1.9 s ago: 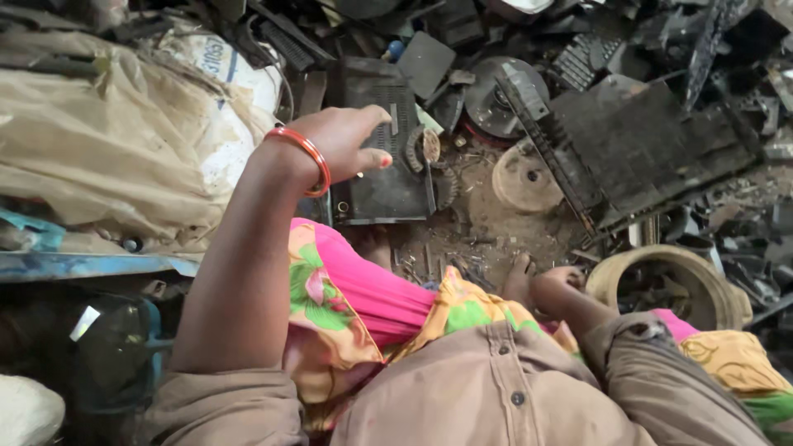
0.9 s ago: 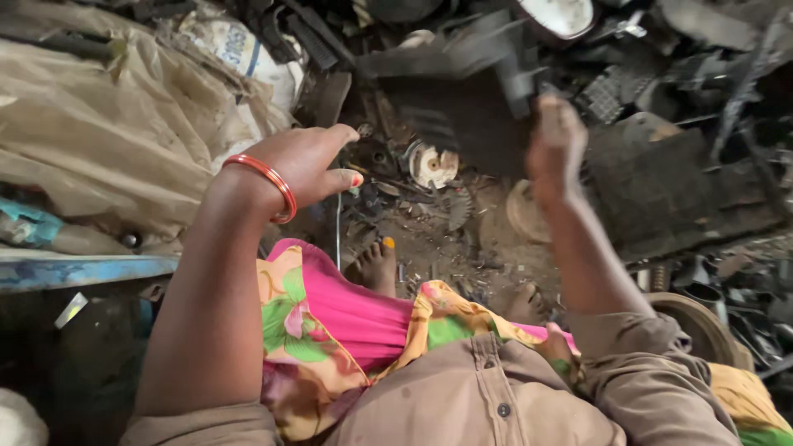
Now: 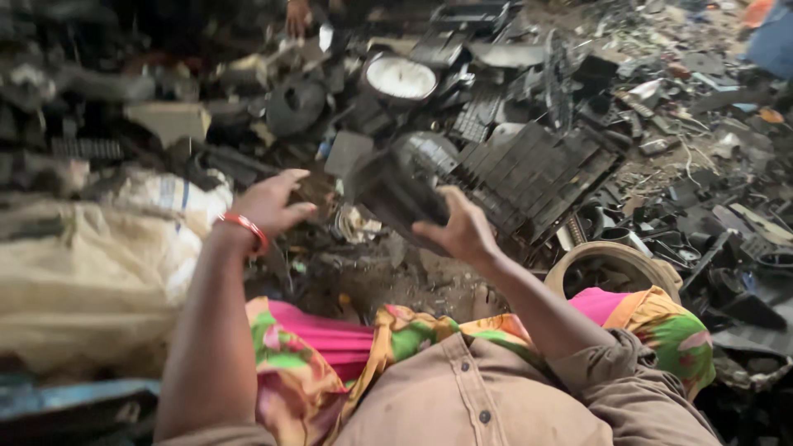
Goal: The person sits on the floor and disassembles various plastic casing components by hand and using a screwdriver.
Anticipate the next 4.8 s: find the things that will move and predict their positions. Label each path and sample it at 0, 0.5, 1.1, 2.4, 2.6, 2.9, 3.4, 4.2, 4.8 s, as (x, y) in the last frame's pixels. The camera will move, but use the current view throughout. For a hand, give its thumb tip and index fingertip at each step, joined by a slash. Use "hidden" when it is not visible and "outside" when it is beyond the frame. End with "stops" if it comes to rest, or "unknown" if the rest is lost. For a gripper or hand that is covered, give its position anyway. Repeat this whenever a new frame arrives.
black plastic cover with vent slots: (396, 196) (423, 256) (64, 4) hidden hidden hidden hidden hidden hidden
large broken ribbed plastic casing: (533, 183) (533, 183) (533, 183) (533, 183) (533, 183) (545, 170) (522, 169) (342, 188) (356, 159)
small round metal magnet: hidden hidden hidden hidden hidden hidden hidden (297, 163) (279, 162)
left hand: (316, 211)/(306, 174) (384, 247)/(398, 213) (221, 198)/(187, 193) (370, 211)/(364, 175) (353, 206)/(347, 174) (360, 211)/(352, 183) (354, 224)/(347, 200) (312, 175)/(280, 145) (298, 175)/(265, 145)
right hand: (416, 227)/(434, 194) (411, 262)/(414, 214) (488, 176)/(498, 162) (539, 208)/(566, 200) (562, 212)/(598, 215) (555, 218)/(597, 225) (552, 189)/(559, 203) (417, 224)/(414, 238) (418, 207)/(409, 219)

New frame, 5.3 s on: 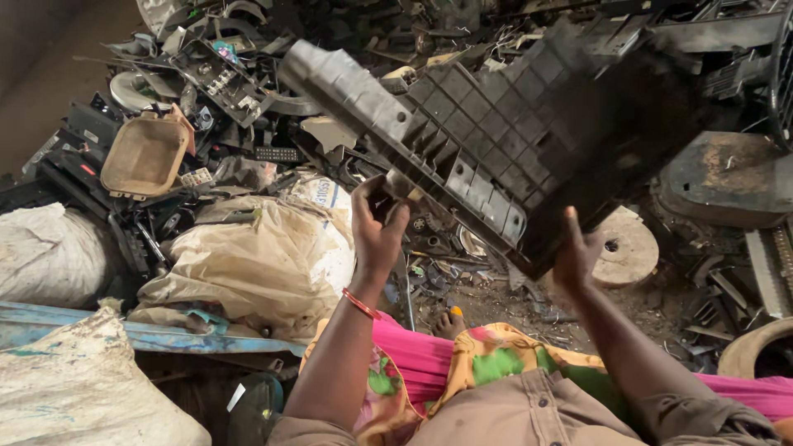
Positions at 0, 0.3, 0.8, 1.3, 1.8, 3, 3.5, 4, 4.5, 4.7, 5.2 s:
large broken ribbed plastic casing: (508, 142) (532, 122) (532, 144) (674, 173) (676, 247) (732, 210) (670, 219) (633, 203) (652, 190) (666, 197) (686, 201)
curved machete: (406, 287) (406, 287) (406, 287) (406, 287) (406, 287) (406, 287) (406, 287) (406, 287) (395, 225) (411, 230) (503, 189)
left hand: (405, 208)/(380, 178) (403, 212)/(380, 186) (423, 205)/(394, 180) (479, 246)/(477, 215) (483, 282)/(482, 259) (469, 283)/(462, 263) (460, 282)/(459, 261) (408, 206)/(395, 200) (413, 295)/(403, 289) (429, 270)/(415, 266) (481, 253)/(474, 246)
right hand: (572, 211)/(579, 206) (593, 203)/(616, 186) (616, 200)/(626, 204) (710, 229)/(728, 231) (721, 286)/(731, 309) outside (686, 240)/(782, 223) (660, 242)/(709, 179) (676, 235)/(737, 178) (690, 231)/(752, 181) (717, 222)/(766, 175)

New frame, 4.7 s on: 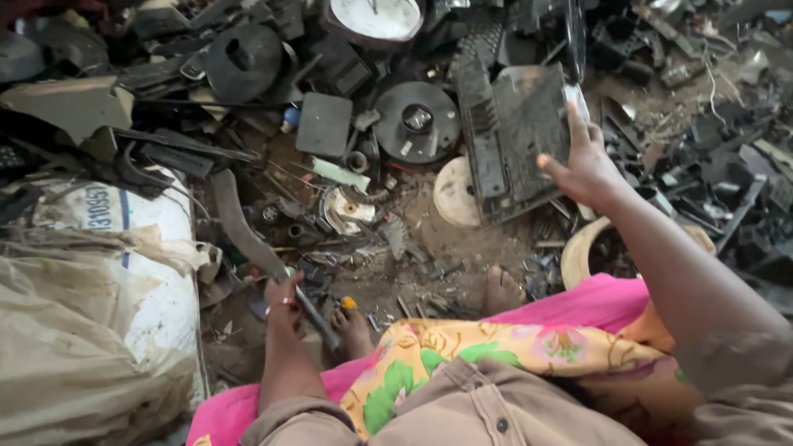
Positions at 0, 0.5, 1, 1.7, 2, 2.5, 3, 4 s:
large broken ribbed plastic casing: (520, 136) (533, 135) (538, 138) (539, 133) (539, 119) (535, 118) (515, 108) (517, 102)
curved machete: (258, 248) (337, 178) (441, 213) (449, 223) (445, 129) (412, 123) (427, 114) (442, 166)
left hand: (300, 271)/(282, 271) (354, 242)/(342, 236) (424, 272)/(414, 272) (431, 256)/(418, 255) (433, 219)/(427, 218) (440, 204)/(429, 211) (424, 196)/(421, 201) (422, 227)/(407, 234)
right hand: (542, 162)/(580, 100) (561, 147)/(589, 91) (582, 147)/(609, 95) (572, 134)/(607, 95) (574, 137)/(614, 93) (559, 135)/(612, 91) (545, 133)/(578, 107) (551, 140)/(577, 135)

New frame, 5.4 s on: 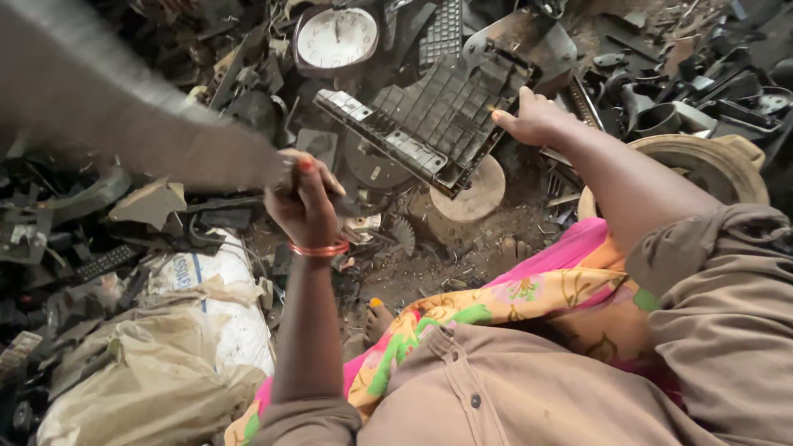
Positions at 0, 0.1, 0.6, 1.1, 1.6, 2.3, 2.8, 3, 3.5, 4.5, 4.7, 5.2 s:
large broken ribbed plastic casing: (434, 121) (431, 122) (424, 167) (428, 159) (369, 155) (441, 171) (451, 177) (449, 186) (430, 187) (340, 230) (321, 237) (302, 232)
curved machete: (161, 130) (147, 205) (366, 214) (343, 204) (310, 177) (344, 180) (375, 188) (335, 190) (302, 246) (305, 270) stops
left hand: (316, 172)/(322, 177) (327, 195)/(326, 196) (366, 263)/(352, 268) (353, 253)/(345, 266) (335, 229)/(334, 240) (361, 234)/(357, 249) (378, 248)/(371, 265) (352, 248)/(349, 269) (312, 288)/(309, 308) (184, 254)/(194, 242) (161, 264)/(152, 257) (157, 275)/(110, 258)
right hand: (493, 117)/(525, 91) (490, 119)/(522, 92) (481, 162)/(494, 117) (423, 243)/(410, 212) (405, 183)/(409, 174) (493, 101)/(492, 121) (513, 116)/(512, 137) (519, 122)/(517, 146) (494, 130)/(503, 141) (404, 144)/(385, 179) (395, 159)/(375, 192) (401, 162)/(376, 186)

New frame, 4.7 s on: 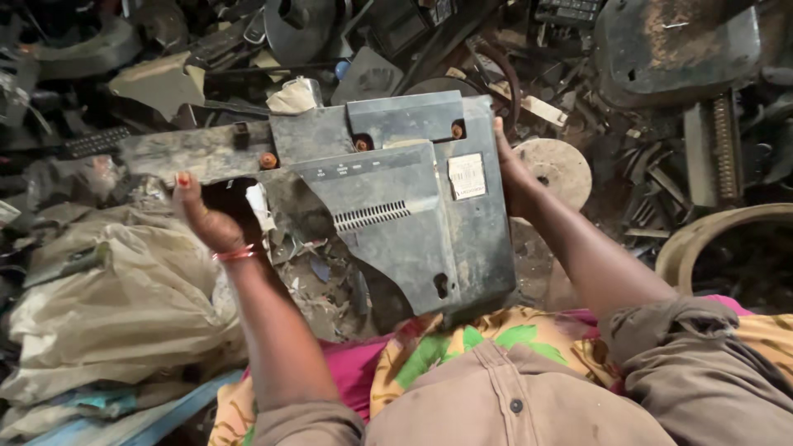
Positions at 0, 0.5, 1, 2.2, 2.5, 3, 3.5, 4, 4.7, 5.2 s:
large broken ribbed plastic casing: (384, 198) (369, 192) (395, 186) (493, 173) (465, 170) (478, 165) stops
green-handled screwdriver: hidden hidden hidden hidden hidden hidden hidden hidden (316, 238) (311, 257)
left hand: (187, 182)/(174, 166) (186, 213)/(125, 171) (228, 202)/(180, 152) unknown
right hand: (500, 121)/(452, 149) (502, 124)/(455, 141) (525, 124)/(475, 132) (579, 120)/(567, 112) (499, 154)/(514, 137) (507, 201)/(526, 169) (509, 195)/(537, 152) (514, 202)/(542, 161) (510, 168)/(555, 135) (510, 173)/(556, 138)

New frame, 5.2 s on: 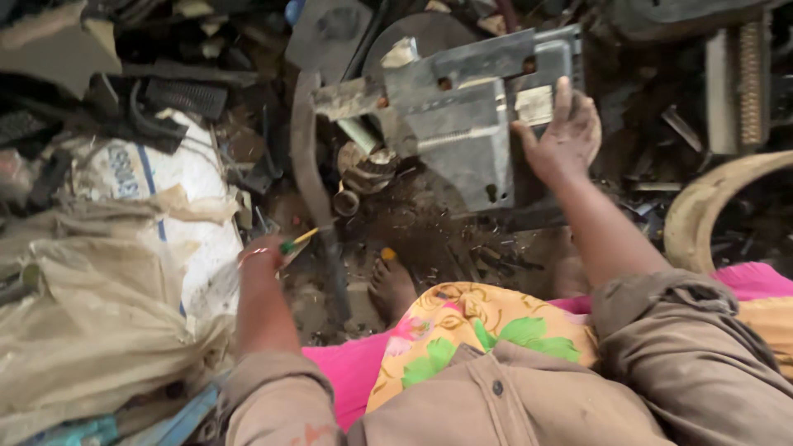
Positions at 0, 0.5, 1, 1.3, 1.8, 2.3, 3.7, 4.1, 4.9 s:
large broken ribbed plastic casing: (483, 124) (482, 121) (500, 119) (530, 117) (569, 127) stops
green-handled screwdriver: (304, 237) (240, 240) (356, 89) (521, 85) (598, 52) (602, 43) (607, 44) (596, 45) hidden
left hand: (282, 258)/(280, 252) (209, 264)/(199, 258) (309, 142)/(296, 104) (488, 90)/(486, 50) (583, 59)/(615, 10) (595, 45)/outside (598, 45)/outside (594, 44)/outside outside
right hand: (515, 126)/(568, 79) (502, 134)/(556, 90) (504, 129)/(553, 90) (516, 122)/(559, 89) stops

